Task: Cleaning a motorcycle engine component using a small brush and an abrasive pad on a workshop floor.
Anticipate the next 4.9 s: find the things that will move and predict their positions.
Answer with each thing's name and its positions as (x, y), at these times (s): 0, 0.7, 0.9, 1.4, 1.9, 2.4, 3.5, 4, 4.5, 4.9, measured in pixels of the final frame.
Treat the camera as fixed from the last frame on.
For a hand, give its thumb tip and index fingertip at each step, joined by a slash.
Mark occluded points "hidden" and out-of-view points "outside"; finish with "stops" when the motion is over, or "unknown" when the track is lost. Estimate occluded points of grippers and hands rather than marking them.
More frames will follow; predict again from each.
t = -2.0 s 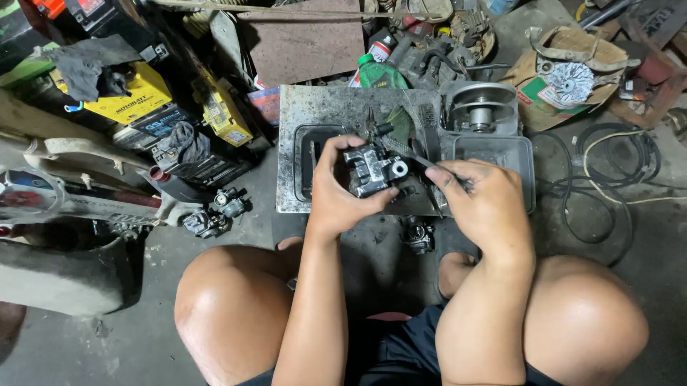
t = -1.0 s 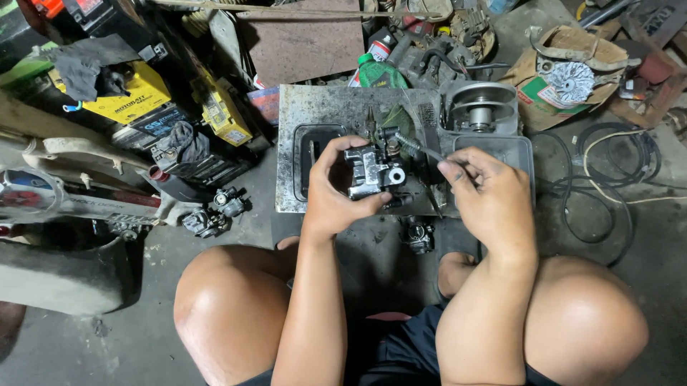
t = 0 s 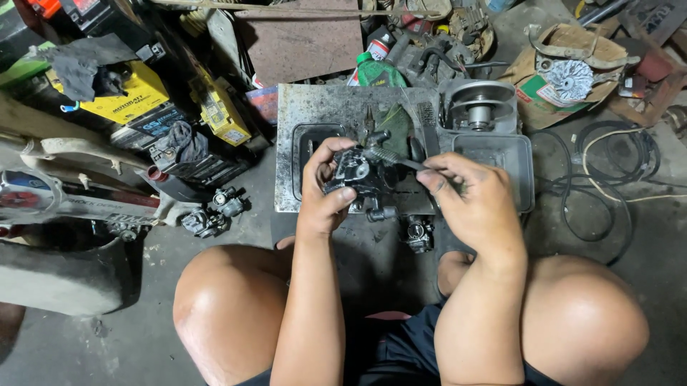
metal throttle body: (360, 176) (366, 176) (370, 178) (363, 168) (352, 164) (341, 162) (360, 187) (375, 179) (363, 167) (354, 166)
small toothbrush: (410, 164) (418, 167) (406, 167) (420, 168) (421, 170) (415, 176) (429, 149) (441, 145) (429, 135) (416, 139)
left hand: (354, 193)/(350, 145) (370, 200)/(362, 148) (370, 196)/(365, 145) (378, 194)/(354, 139) (361, 186)/(343, 134) (333, 176)/(326, 132) (324, 172)/(370, 146) (333, 140)/(386, 150) (290, 152)/(353, 129) (285, 147)/(338, 134)
right hand: (424, 174)/(420, 172) (432, 177)/(431, 175) (420, 175)/(418, 173) (436, 178)/(432, 176) (435, 176)/(433, 173) (427, 183)/(425, 177) (414, 167)/(421, 147) (425, 159)/(421, 152) (412, 163)/(407, 158) (402, 169)/(400, 166)

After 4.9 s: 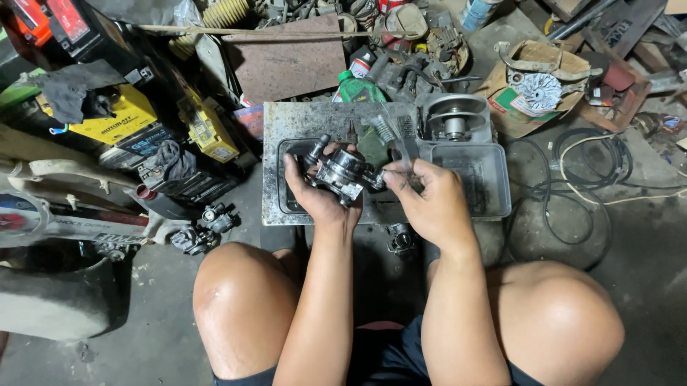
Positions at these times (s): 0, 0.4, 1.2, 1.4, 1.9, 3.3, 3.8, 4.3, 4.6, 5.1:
metal throttle body: (342, 175) (338, 170) (340, 168) (339, 167) (335, 168) (323, 170) (324, 170) (327, 173) (327, 175) (324, 180)
small toothbrush: (399, 148) (400, 181) (408, 183) (397, 191) (401, 187) (393, 192) (394, 193) (386, 183) (392, 180) (402, 182)
left hand: (276, 159)/(327, 145) (277, 147)/(323, 145) (292, 146)/(330, 146) (289, 146)/(326, 143) (282, 155)/(317, 147) (280, 156)/(303, 142) (275, 160)/(298, 147) (283, 156)/(309, 148) (280, 152)/(311, 146) (277, 153)/(316, 153)
right hand: (387, 176)/(386, 173) (417, 183)/(412, 187) (419, 187)/(419, 187) (410, 190)/(406, 195) (416, 189)/(417, 193) (405, 196)/(404, 198) (407, 195)/(407, 196) (397, 184)/(393, 189) (407, 182)/(403, 188) (415, 184)/(410, 192)

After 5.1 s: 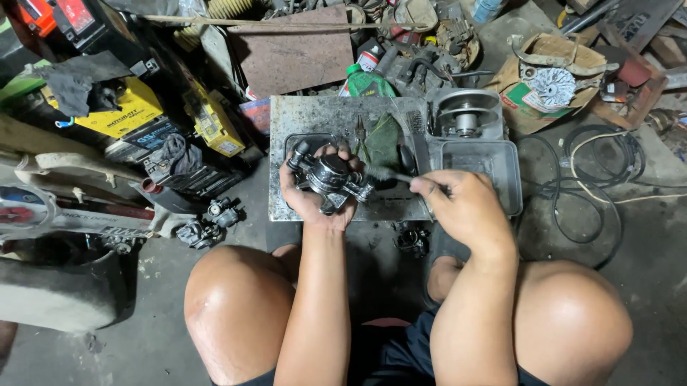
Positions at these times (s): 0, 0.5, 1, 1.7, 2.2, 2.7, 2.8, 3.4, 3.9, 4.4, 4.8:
metal throttle body: (328, 177) (352, 180) (362, 195) (367, 180) (376, 178) (351, 166) (348, 166) (347, 169) (340, 169) (335, 169) (330, 172)
small toothbrush: (408, 179) (397, 187) (402, 175) (416, 175) (410, 181) (405, 183) (401, 183) (403, 186) (391, 188) (379, 193) (378, 197)
left hand: (282, 150)/(321, 149) (319, 141)/(344, 148) (342, 146)/(356, 160) (353, 153)/(368, 166) (411, 188)/(369, 140) (346, 171)/(322, 140) (325, 169)/(324, 141) (296, 165)/(321, 144) (274, 158)/(308, 144) (269, 160)/(306, 141) (264, 169)/(297, 147)
right hand: (421, 181)/(415, 189) (408, 186)/(403, 191) (414, 176)/(413, 175) (430, 182)/(430, 186) (421, 188)/(426, 195) (414, 189)/(418, 193) (414, 189)/(412, 192) (420, 190)/(418, 194) (409, 193)/(406, 193) (396, 193)/(391, 199) (397, 201)/(396, 209)

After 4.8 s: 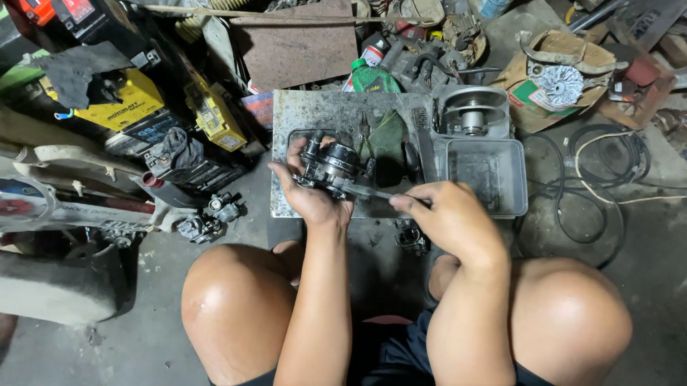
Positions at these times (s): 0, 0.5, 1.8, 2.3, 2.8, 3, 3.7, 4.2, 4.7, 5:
small toothbrush: (381, 194) (374, 192) (353, 189) (354, 183) (361, 175) (363, 171) (363, 176) (356, 177) (362, 188) (374, 170)
left hand: (266, 163)/(299, 142) (273, 165)/(303, 146) (262, 171)/(304, 144) (267, 168)/(302, 146) (276, 160)/(304, 144) (274, 164)/(299, 147) (278, 167)/(302, 147) (268, 173)/(287, 154) stops
right hand: (401, 198)/(399, 206) (390, 192)/(386, 195) (373, 195)/(362, 197) (373, 189)/(368, 183) (383, 183)/(375, 183) (386, 179)/(379, 179) (389, 185)/(379, 185) (381, 186)/(372, 185) (382, 198)/(374, 203) (378, 187)/(391, 201)

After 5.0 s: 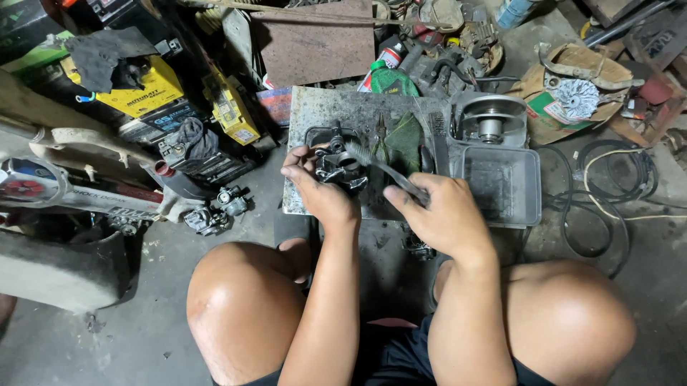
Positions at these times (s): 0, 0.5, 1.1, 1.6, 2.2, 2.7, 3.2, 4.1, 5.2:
metal throttle body: (339, 164) (364, 162) (382, 169) (382, 161) (337, 147) (336, 152) (347, 154) (355, 157) (350, 159)
small toothbrush: (391, 173) (416, 163) (435, 156) (459, 140) (416, 173) (398, 175) (400, 171) (402, 161) (401, 167)
left hand: (280, 170)/(304, 150) (293, 166)/(316, 137) (332, 134)/(377, 132) (355, 144)/(361, 132) (307, 145)/(304, 133) (307, 142)/(293, 137) (329, 155)/(309, 142) (346, 154)/(318, 135) (338, 157)/(318, 132)
right hand: (395, 189)/(406, 205) (395, 176)/(392, 173) (418, 167)/(417, 155) (422, 160)/(429, 147) (419, 180)/(407, 190) (406, 184)/(395, 194) (403, 182)/(393, 192) (400, 171)/(395, 177) (416, 179)/(406, 200)

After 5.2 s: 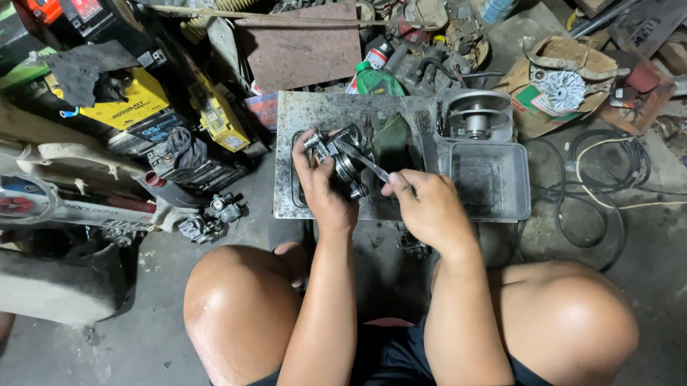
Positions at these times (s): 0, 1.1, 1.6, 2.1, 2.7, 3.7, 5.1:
metal throttle body: (338, 160) (308, 160) (318, 157) (326, 158) (327, 156) (387, 166) (401, 172)
small toothbrush: (375, 167) (372, 172) (370, 191) (370, 191) (370, 191) (370, 191) hidden
green abrasive pad: (392, 138) (392, 138) (392, 138) (389, 137) (397, 135) (443, 140) (462, 141)
left hand: (326, 158)/(305, 134) (270, 150)/(279, 137) (300, 155)/(280, 127) (308, 154)/(288, 127) (311, 151)/(289, 125) (403, 173)/(348, 114) (398, 142)/(381, 106)
right hand: (404, 176)/(396, 197) (376, 182)/(375, 174) (381, 178)/(387, 173) (389, 160)/(409, 142) (426, 123)/(426, 115) (428, 154)/(411, 142) (418, 153)/(424, 145)

